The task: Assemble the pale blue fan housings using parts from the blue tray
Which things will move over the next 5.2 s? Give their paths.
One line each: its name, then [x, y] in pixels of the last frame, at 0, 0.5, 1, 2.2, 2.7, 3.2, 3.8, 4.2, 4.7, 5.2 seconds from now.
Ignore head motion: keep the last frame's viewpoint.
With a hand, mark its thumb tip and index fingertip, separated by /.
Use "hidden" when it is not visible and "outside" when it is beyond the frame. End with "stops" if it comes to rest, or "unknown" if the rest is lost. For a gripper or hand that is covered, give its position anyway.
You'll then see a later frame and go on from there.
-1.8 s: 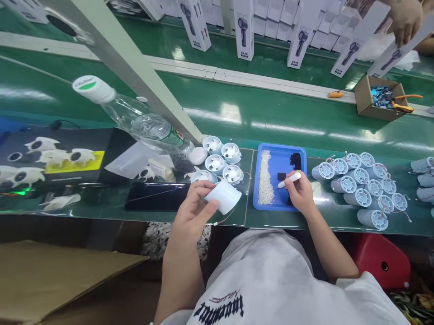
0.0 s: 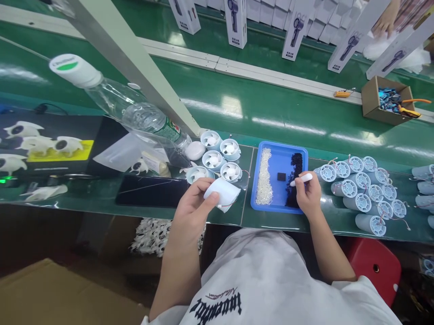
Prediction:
white screwdriver: [301, 180] [290, 174] [292, 204] hidden [348, 219] [375, 218] [293, 187] [290, 184] [299, 183] [301, 180]
pale blue fan housing: [222, 193] [232, 190] [244, 186] [289, 239] [321, 190] [336, 197] stops
pale blue fan housing: hidden hidden hidden hidden [242, 196] [242, 196] [228, 190] [213, 194] [205, 187] [208, 191]
left hand: [220, 192]/[214, 196] [224, 187]/[220, 185] [242, 184]/[237, 185] [281, 258]/[273, 243] [327, 199]/[329, 183] [319, 200]/[326, 192] [226, 191]/[222, 197] [206, 185]/[201, 194] [187, 181]/[189, 184] [202, 186]/[195, 189]
right hand: [297, 178]/[297, 179] [286, 174]/[285, 173] [289, 208]/[294, 200] [282, 252]/[280, 256] [362, 214]/[331, 216] [383, 214]/[358, 209] [288, 186]/[288, 185] [284, 183]/[283, 182] [294, 181]/[294, 184] [293, 178]/[295, 183]

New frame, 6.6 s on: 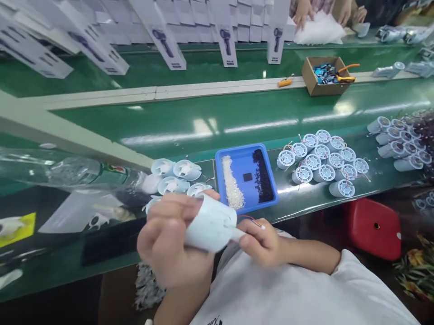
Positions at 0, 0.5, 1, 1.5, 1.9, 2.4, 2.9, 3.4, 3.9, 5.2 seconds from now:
white screwdriver: [239, 236] [261, 213] [280, 194] [380, 197] [285, 182] [254, 179] [254, 175] [259, 175] [256, 178] [261, 169]
pale blue fan housing: hidden hidden [224, 194] [321, 187] stops
pale blue fan housing: [199, 190] [199, 190] [199, 190] [199, 190] [201, 194] [196, 198] [177, 206] [180, 210] [185, 212] [189, 211]
right hand: [233, 245]/[230, 249] [239, 302]/[212, 289] [288, 202]/[268, 204] [395, 195]/[366, 190] [289, 190]/[285, 178] [250, 178]/[252, 179] [248, 175]/[254, 178] [254, 174]/[257, 175] [251, 177]/[253, 178] [257, 168]/[259, 168]

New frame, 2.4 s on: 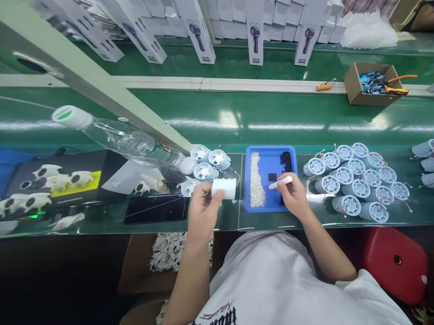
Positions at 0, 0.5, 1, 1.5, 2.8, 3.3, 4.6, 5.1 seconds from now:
white screwdriver: [281, 182] [282, 178] [287, 180] [283, 182] [290, 174] [292, 174] [278, 175] [278, 175]
pale blue fan housing: [224, 189] [211, 193] [212, 197] [216, 200] [220, 200] [221, 200] stops
left hand: [221, 188]/[217, 189] [197, 189]/[199, 195] [202, 192]/[199, 195] [209, 194]/[204, 196] [210, 195]/[208, 198] [212, 194]/[209, 197] [215, 193]/[212, 196] [213, 193]/[213, 194]
right hand: [278, 181]/[278, 181] [277, 178]/[281, 181] [283, 178]/[284, 179] [279, 179]/[280, 180] [286, 173]/[287, 172] [288, 172]/[290, 171] [273, 175]/[275, 174] [271, 175]/[273, 174]

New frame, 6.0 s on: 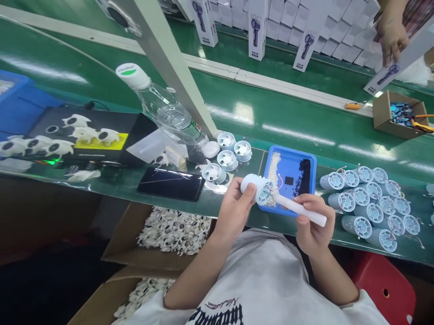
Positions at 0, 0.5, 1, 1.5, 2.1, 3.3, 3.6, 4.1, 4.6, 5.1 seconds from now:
white screwdriver: [299, 209] [270, 221] [293, 235] outside [425, 267] [413, 232] [406, 234] outside [393, 175] [387, 160]
pale blue fan housing: [257, 189] [259, 200] [317, 223] [363, 240] [372, 242] [361, 242] stops
bunch of pale blue fan housings: [372, 199] [372, 199] [372, 199] [372, 199] [372, 199] [370, 197] [371, 196] [376, 198] [364, 196] [362, 196]
left hand: [255, 182]/[249, 187] [252, 178]/[235, 196] unknown
right hand: [299, 218]/[305, 207] [270, 226]/[266, 225] [293, 246]/[285, 247] outside/[415, 275] outside/[404, 257] [422, 238]/[396, 225] [420, 239]/[395, 225] outside/[426, 227] [390, 174]/[388, 185] [384, 162]/[377, 170]

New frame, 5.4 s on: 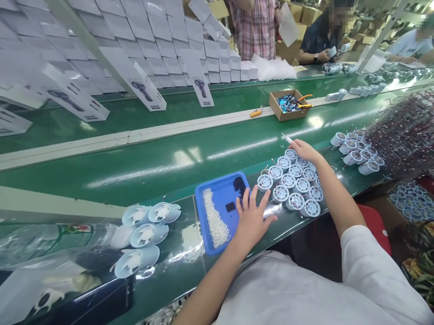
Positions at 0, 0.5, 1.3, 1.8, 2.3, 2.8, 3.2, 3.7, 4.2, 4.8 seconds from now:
white screwdriver: [289, 140] [307, 142] [324, 198] [327, 201] [325, 154] [319, 150] [323, 148] [254, 193] [233, 203] [229, 205]
pale blue fan housing: [164, 213] [164, 213] [164, 213] [164, 213] [164, 213] [164, 213] [164, 213] [164, 213] [168, 207] [126, 233]
left hand: [272, 216]/[268, 192] [268, 200]/[264, 176] [277, 204]/[272, 181] [287, 207]/[288, 185] [282, 213]/[284, 192] [307, 222]/[314, 206] [303, 219]/[307, 204] [172, 223]/[159, 212] [167, 213]/[176, 201] [126, 235]/[104, 230]
right hand: [290, 141]/[291, 148] [309, 146]/[301, 151] [321, 200]/[316, 201] [325, 203]/[319, 203] [323, 159]/[321, 166] [318, 151]/[317, 160] [322, 149]/[320, 159] [259, 198]/[257, 193] [229, 204]/[232, 202] [222, 207]/[227, 207]

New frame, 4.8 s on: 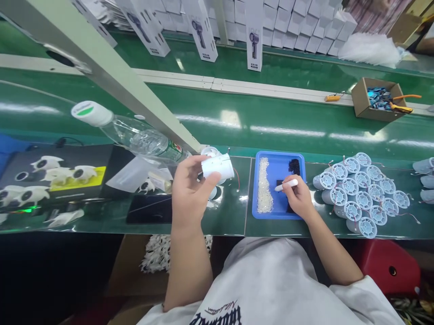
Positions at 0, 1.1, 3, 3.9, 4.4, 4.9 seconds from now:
white screwdriver: [287, 185] [289, 185] [293, 230] [376, 218] stops
pale blue fan housing: [218, 169] [222, 179] [288, 203] [316, 195] stops
left hand: [221, 171]/[205, 159] [212, 172]/[215, 171] [304, 201]/[278, 191] [309, 202]/[322, 197] [310, 200]/[313, 198] [319, 202]/[318, 183]
right hand: [282, 184]/[282, 185] [285, 183]/[286, 186] [290, 243]/[281, 242] [384, 218]/[357, 214] [383, 219]/[357, 213] [381, 220]/[355, 215]

